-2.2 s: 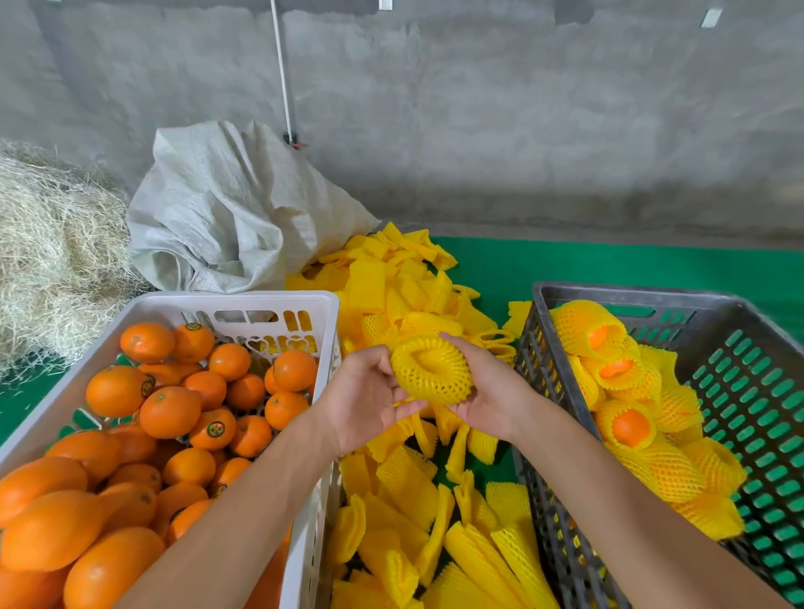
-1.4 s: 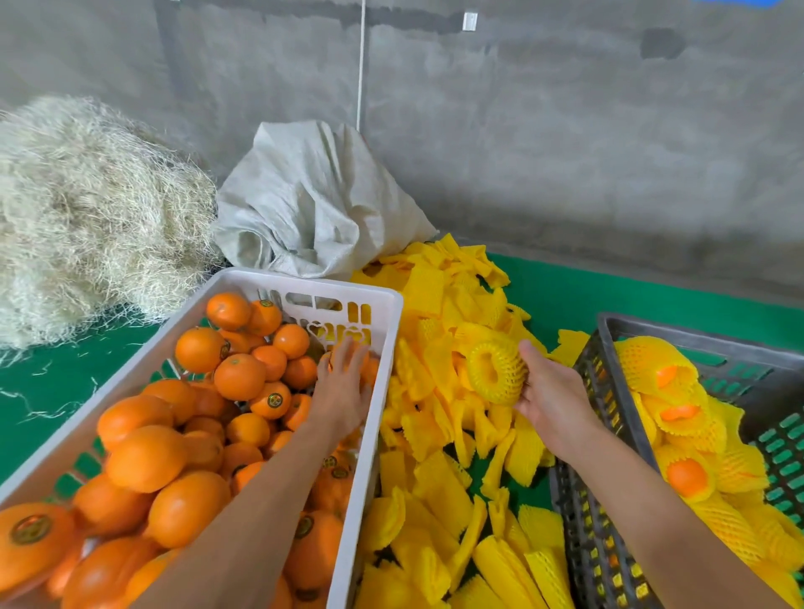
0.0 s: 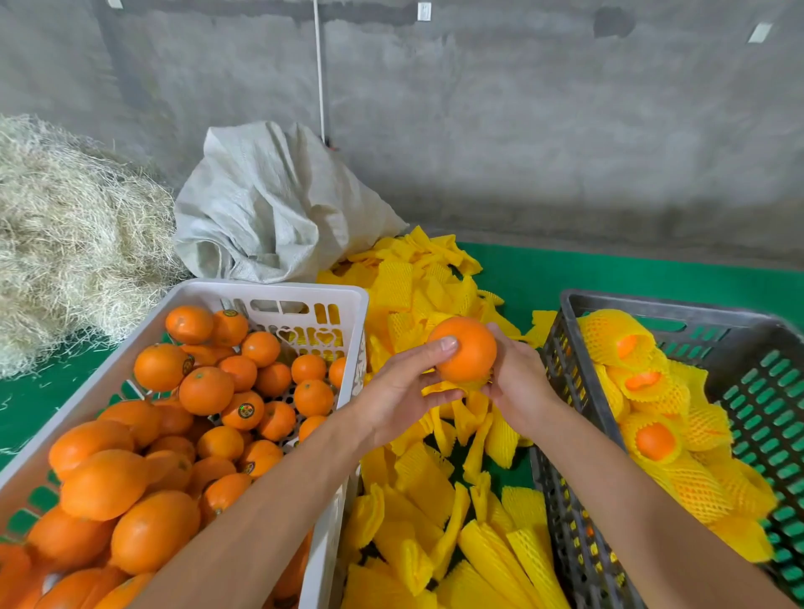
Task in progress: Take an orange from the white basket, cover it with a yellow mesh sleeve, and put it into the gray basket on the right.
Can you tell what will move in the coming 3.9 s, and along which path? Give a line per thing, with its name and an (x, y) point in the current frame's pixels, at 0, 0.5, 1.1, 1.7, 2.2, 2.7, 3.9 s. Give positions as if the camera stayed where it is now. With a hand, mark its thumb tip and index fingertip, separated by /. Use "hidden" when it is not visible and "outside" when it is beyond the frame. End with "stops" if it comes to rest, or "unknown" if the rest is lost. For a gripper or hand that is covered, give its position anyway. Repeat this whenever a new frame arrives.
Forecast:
orange: (461, 350) (451, 361) (451, 387) (435, 373) (423, 364) (430, 362) (416, 354)
yellow mesh sleeve: (482, 373) (465, 381) (461, 409) (442, 387) (422, 351) (428, 349) (415, 343)
left hand: (462, 346)/(470, 341) (473, 374)/(449, 350) (484, 400)/(436, 379) (465, 371)/(421, 361) (432, 344)/(416, 350) (443, 346)/(404, 350) (430, 344)/(400, 349)
right hand: (486, 325)/(474, 328) (496, 316)/(488, 350) (452, 337)/(470, 357) (443, 349)/(458, 346) (440, 354)/(447, 341) (460, 343)/(460, 336) (449, 355)/(448, 342)

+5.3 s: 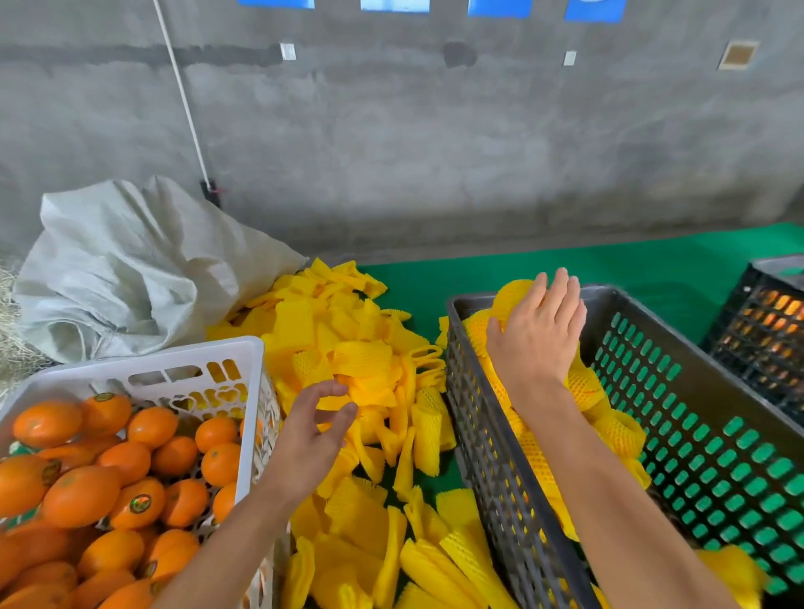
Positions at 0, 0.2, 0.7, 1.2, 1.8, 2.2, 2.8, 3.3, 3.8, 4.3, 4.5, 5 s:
orange: (518, 308) (558, 377) hidden hidden hidden hidden hidden hidden hidden hidden hidden hidden
yellow mesh sleeve: (515, 301) (558, 377) hidden hidden hidden hidden hidden hidden hidden hidden hidden hidden
yellow mesh sleeve: hidden hidden hidden (351, 476) (348, 405) (355, 393) (341, 408) (349, 394) (354, 393) (374, 410) (368, 412) (366, 392)
left hand: (352, 403)/(348, 387) (346, 406)/(342, 393) (365, 569)/(359, 538) (325, 482)/(323, 490) (339, 388)/(337, 377) (340, 409)/(324, 415) (330, 394)/(329, 406) (324, 386)/(318, 407) (322, 384)/(336, 389) (378, 400)/(361, 413) (359, 397)/(362, 398) (305, 365)/(313, 371)
right hand: (497, 314)/(546, 274) (454, 328)/(477, 290) (388, 457)/(394, 427) (381, 472)/(388, 456) (353, 393)/(347, 395) (369, 373)/(360, 376) (365, 381)/(355, 396) (365, 380)/(353, 384) (367, 373)/(358, 377) (357, 357)/(379, 390) (354, 356)/(372, 388) (363, 347)/(366, 358)

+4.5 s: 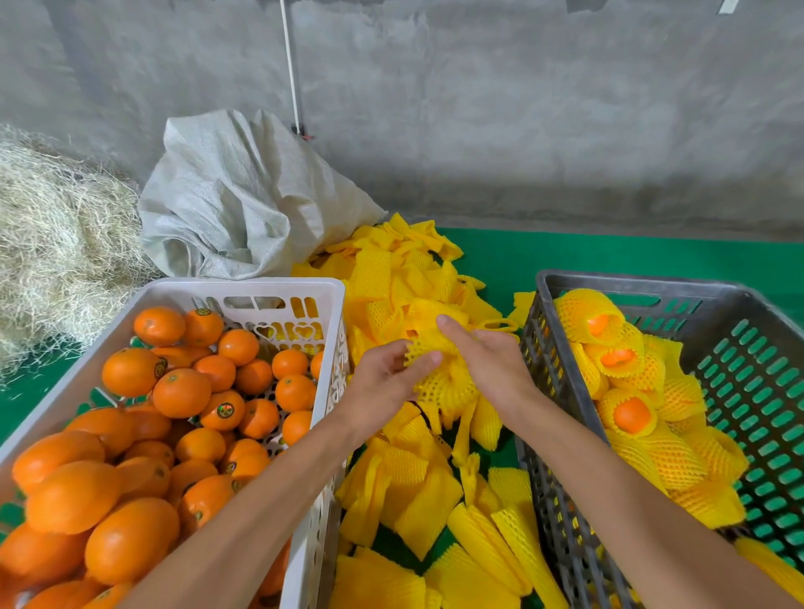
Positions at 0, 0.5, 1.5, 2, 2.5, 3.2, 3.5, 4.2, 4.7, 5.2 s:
orange: (298, 427) (293, 417) (283, 398) (409, 336) (409, 336) (407, 343) (401, 340) (418, 342) (423, 337) (415, 325)
yellow mesh sleeve: (442, 373) (443, 354) (436, 360) (452, 349) (441, 340) (411, 340) (405, 330) (419, 336) (424, 333) (416, 323)
left hand: (437, 357)/(438, 358) (387, 315)/(394, 322) (310, 384)/(303, 376) (421, 336)/(406, 309) (419, 332)/(418, 329) (397, 318)/(420, 324) (380, 316)/(418, 323) (393, 324)/(414, 322) (392, 327)/(412, 326) (389, 312)/(409, 314)
right hand: (438, 314)/(448, 351) (448, 307)/(445, 320) (433, 323)/(437, 331) (458, 310)/(459, 349) (440, 317)/(441, 328) (417, 346)/(400, 351) (434, 322)/(435, 318) (443, 317)/(433, 321) (457, 308)/(445, 310) (456, 316)/(449, 311)

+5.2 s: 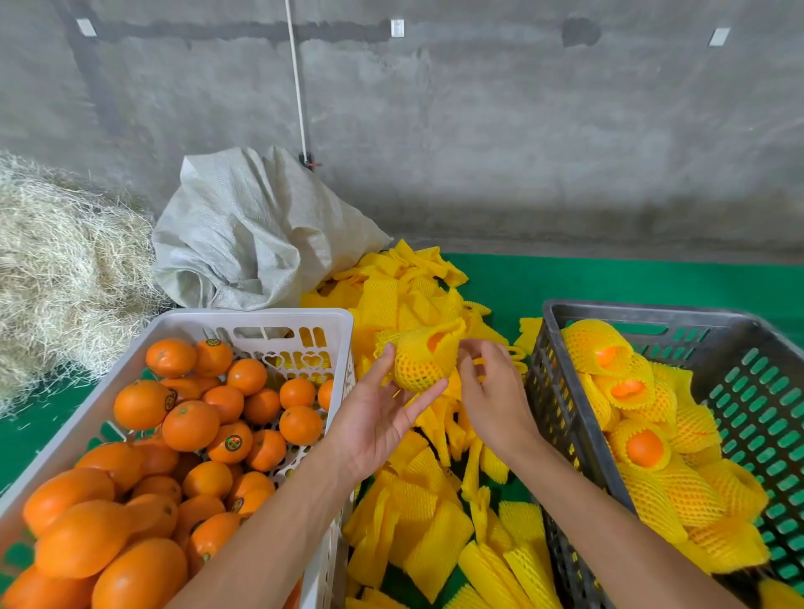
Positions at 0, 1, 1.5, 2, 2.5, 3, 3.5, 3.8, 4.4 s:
orange: (423, 358) (513, 314) (603, 318) (769, 608) (769, 608) (769, 608) hidden hidden hidden
yellow mesh sleeve: (425, 355) (510, 310) (601, 311) (772, 608) (772, 608) (772, 608) hidden hidden hidden
yellow mesh sleeve: hidden hidden hidden hidden hidden hidden hidden (440, 464) (448, 418)
left hand: (398, 346)/(417, 346) (417, 373)/(421, 370) (442, 396)/(438, 392) (436, 409)/(434, 403) (435, 422)/(434, 420) (416, 545)/(422, 506) (404, 530)/(388, 514) (449, 430)/(438, 434) (405, 368)/(406, 364)
right hand: (465, 349)/(457, 343) (500, 340)/(519, 294) (585, 334)/(613, 299) (545, 348)/(552, 323) (455, 505)/(436, 452) (451, 561)/(427, 521) (444, 528)/(434, 499) (430, 454)/(444, 448) (424, 390)/(443, 387)

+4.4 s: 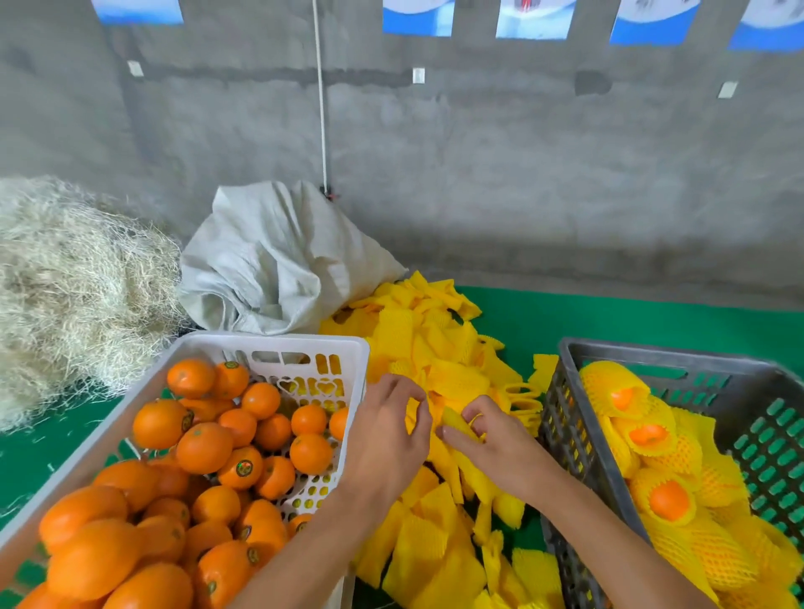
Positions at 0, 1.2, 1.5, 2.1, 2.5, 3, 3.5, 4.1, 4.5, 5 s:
orange: (312, 453) (310, 456) (326, 371) (438, 427) (418, 429) (419, 412) (404, 408) (432, 437) (416, 383) (449, 422)
yellow mesh sleeve: (465, 455) (463, 461) (469, 453) (473, 426) (446, 439) (450, 418) (454, 412) (467, 415) (488, 404) (471, 434)
left hand: (423, 400)/(424, 397) (327, 468)/(324, 433) (347, 387)/(313, 345) (455, 428)/(448, 394) (426, 400)/(434, 400) (452, 423)/(428, 384) (432, 413)/(411, 384) (442, 402)/(459, 420) (419, 377)/(419, 369) (453, 407)/(449, 412)
right hand: (441, 424)/(459, 422) (445, 426)/(448, 436) (447, 422)/(450, 427) (460, 396)/(477, 398) (440, 406)/(439, 419) (448, 422)/(448, 393) (465, 413)/(457, 395) (475, 381)/(461, 392) (505, 370)/(500, 376) (465, 384)/(470, 379)

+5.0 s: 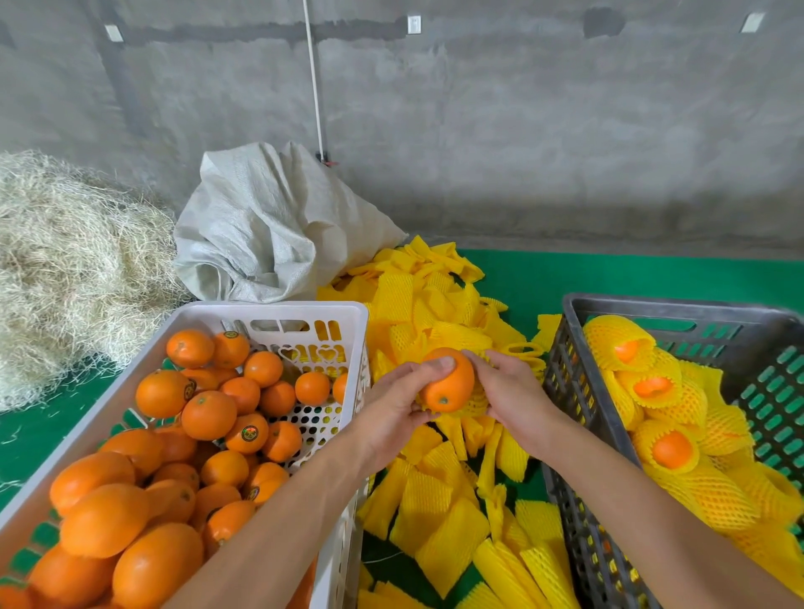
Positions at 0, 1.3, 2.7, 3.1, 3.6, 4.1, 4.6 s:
orange: (446, 379) (439, 391) (639, 322) (710, 491) hidden hidden hidden
yellow mesh sleeve: (470, 392) (435, 376) (631, 310) (720, 504) hidden hidden hidden
left hand: (449, 365)/(447, 371) (460, 371)/(426, 365) (458, 406)/(450, 374) (447, 392)/(448, 367) (350, 345)/(332, 333) (300, 432)/(283, 399) (294, 437)/(283, 414)
right hand: (462, 342)/(468, 338) (452, 355)/(443, 352) (609, 335)/(676, 311) (518, 359)/(533, 326) (433, 511)/(435, 455) (436, 499)/(444, 457) (444, 495)/(451, 454)

